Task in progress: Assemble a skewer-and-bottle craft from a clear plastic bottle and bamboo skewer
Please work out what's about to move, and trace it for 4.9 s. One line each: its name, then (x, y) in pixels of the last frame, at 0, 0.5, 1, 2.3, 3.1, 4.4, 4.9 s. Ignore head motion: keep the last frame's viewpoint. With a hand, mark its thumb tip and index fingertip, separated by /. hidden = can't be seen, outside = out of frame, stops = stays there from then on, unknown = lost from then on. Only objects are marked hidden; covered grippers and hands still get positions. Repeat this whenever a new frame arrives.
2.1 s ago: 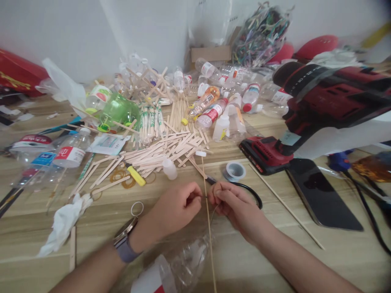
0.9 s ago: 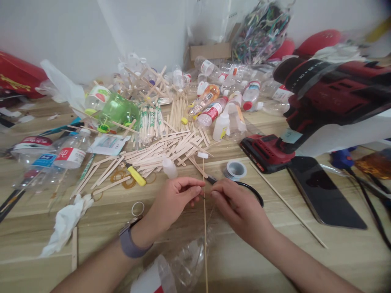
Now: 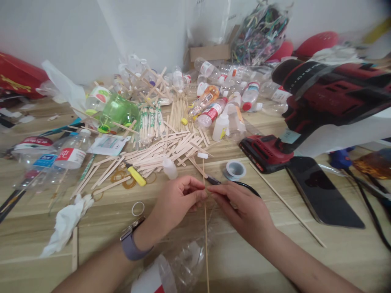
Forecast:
left hand: (207, 192)/(205, 191) (204, 195)/(210, 193) (204, 196)/(209, 193) (206, 197)/(207, 203) (206, 191)/(205, 197) stops
right hand: (215, 194)/(204, 194) (215, 191)/(209, 191) (212, 196)/(204, 197) (214, 196)/(205, 197) (215, 196)/(208, 198) (212, 194)/(210, 200) (212, 193)/(208, 194)

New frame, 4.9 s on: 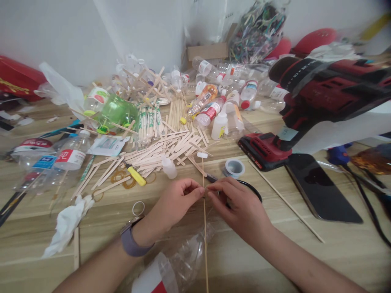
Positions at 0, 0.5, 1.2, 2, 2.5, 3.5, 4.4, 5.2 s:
thin string: (206, 197) (206, 197) (208, 197) (208, 196) (214, 205) (208, 199) (214, 210) (211, 206)
left hand: (205, 189)/(203, 197) (206, 188)/(202, 197) (205, 193)/(206, 196) (204, 197)/(203, 201) (195, 192)/(195, 199) (199, 194)/(197, 201) (200, 193)/(200, 204) (206, 190)/(204, 202)
right hand: (212, 191)/(207, 192) (209, 194)/(205, 194) (212, 193)/(209, 200) (208, 194)/(208, 199) (220, 186)/(212, 186) (218, 193)/(220, 197) (216, 189)/(217, 196) (214, 193)/(215, 201)

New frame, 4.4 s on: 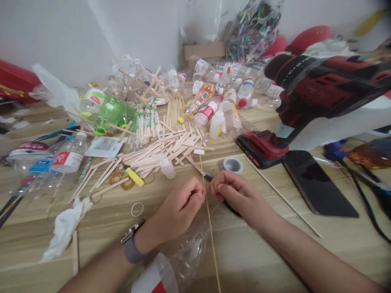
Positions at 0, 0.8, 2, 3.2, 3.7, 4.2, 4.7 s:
bamboo skewer with crosspiece: (210, 224) (206, 224) (195, 223) (198, 223) (202, 223) stops
white bottle cap: (199, 151) (198, 151) (201, 151) (202, 152) (203, 154) (207, 152) (207, 153)
thin string: (212, 208) (210, 205) (208, 207) (202, 199) stops
left hand: (198, 192)/(198, 203) (204, 189)/(202, 201) (201, 185)/(203, 186) (203, 189)/(205, 191) (204, 192)/(203, 193) stops
right hand: (214, 188)/(216, 195) (212, 192)/(214, 200) (215, 189)/(211, 197) (209, 191)/(208, 194) (211, 195)/(212, 205) (209, 194)/(208, 201) (209, 190)/(204, 191)

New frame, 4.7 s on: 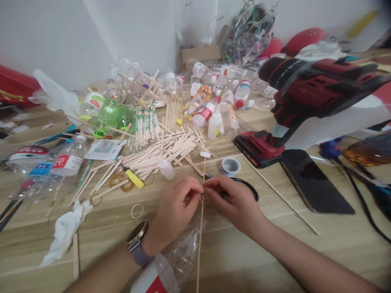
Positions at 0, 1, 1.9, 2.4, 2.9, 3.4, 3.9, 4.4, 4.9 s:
bamboo skewer with crosspiece: (201, 224) (202, 224) (207, 224) (199, 224) (196, 224) (201, 224) (195, 221) (213, 224) (204, 225)
thin string: (202, 199) (201, 199) (203, 200) (202, 198) (200, 196) (201, 198) (197, 191) (204, 196) (205, 204)
left hand: (195, 191)/(202, 194) (199, 190)/(202, 192) (201, 189)/(200, 191) (195, 191)/(202, 195) (195, 188)/(199, 194) (196, 189)/(200, 195) (190, 186)/(199, 184) (193, 193)/(193, 206) (197, 190)/(194, 203)
right hand: (208, 190)/(203, 191) (206, 193)/(204, 195) (210, 193)/(211, 199) (206, 196)/(207, 203) (207, 188)/(208, 193) (211, 192)/(208, 196) (214, 187)/(218, 192) (212, 184)/(218, 188) (207, 194)/(213, 197)

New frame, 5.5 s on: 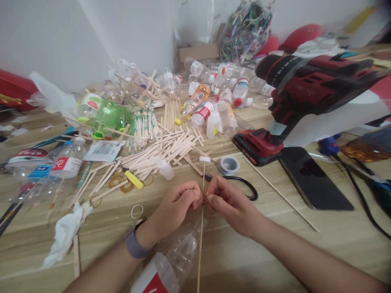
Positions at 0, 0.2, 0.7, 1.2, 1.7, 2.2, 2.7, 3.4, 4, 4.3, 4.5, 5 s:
bamboo skewer with crosspiece: (202, 225) (201, 226) (200, 226) (198, 224) (198, 224) (194, 225) (197, 225) (197, 226) (201, 219) (202, 217) (203, 215) (210, 205)
white bottle cap: (205, 159) (205, 157) (204, 158) (204, 155) (204, 154) (204, 157) (204, 157) (204, 157) (210, 149) (210, 152) (208, 161) (196, 179)
clear plastic bottle with red and white label: (170, 263) (170, 263) (170, 263) (170, 263) (165, 260) (165, 259) (166, 259) (166, 260) (169, 254) (168, 253) (168, 253) (174, 249)
thin string: (203, 203) (203, 204) (202, 202) (201, 198) (201, 196) (200, 199) (201, 200) (201, 203) (204, 203) (204, 204) (204, 202) (204, 190)
left hand: (196, 194)/(192, 205) (196, 194)/(193, 206) (196, 193)/(194, 206) (197, 189)/(194, 202) (199, 187)/(202, 189) (195, 201)/(196, 208) (196, 202)/(198, 210) (194, 206)/(195, 213) (198, 205)/(200, 213) (198, 208)/(202, 214) (200, 206)/(203, 211) (202, 192)/(202, 196)
right hand: (205, 195)/(213, 200) (207, 198)/(211, 202) (208, 202)/(210, 209) (208, 199)/(208, 202) (210, 197)/(209, 203) (209, 200)/(203, 204) (206, 201)/(204, 206) (206, 200)/(201, 208) (213, 198)/(206, 208) (214, 197)/(205, 207) (216, 196)/(206, 204) (208, 192)/(208, 195)

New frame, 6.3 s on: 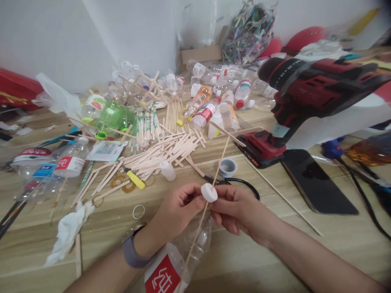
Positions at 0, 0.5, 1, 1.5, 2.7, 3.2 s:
bamboo skewer with crosspiece: (203, 214) (201, 219) (201, 223) (194, 221) (175, 222) (183, 232)
white bottle cap: (209, 193) (216, 173) (233, 156) (220, 150) (212, 156) (212, 155)
clear plastic bottle with red and white label: (177, 256) (175, 256) (174, 258) (173, 257) (167, 269) (169, 266)
thin string: hidden (208, 198) (211, 203) (205, 192) (198, 185) (201, 188)
left hand: (212, 197)/(211, 200) (209, 200)/(209, 204) (213, 204)/(211, 211) (206, 193)/(205, 200) (201, 184)/(199, 193) (204, 190)/(200, 198)
right hand: (203, 206)/(208, 207) (211, 185)/(208, 188) (231, 159)/(220, 168) (208, 189)/(207, 198) (207, 188)/(217, 200) (176, 176)/(172, 164)

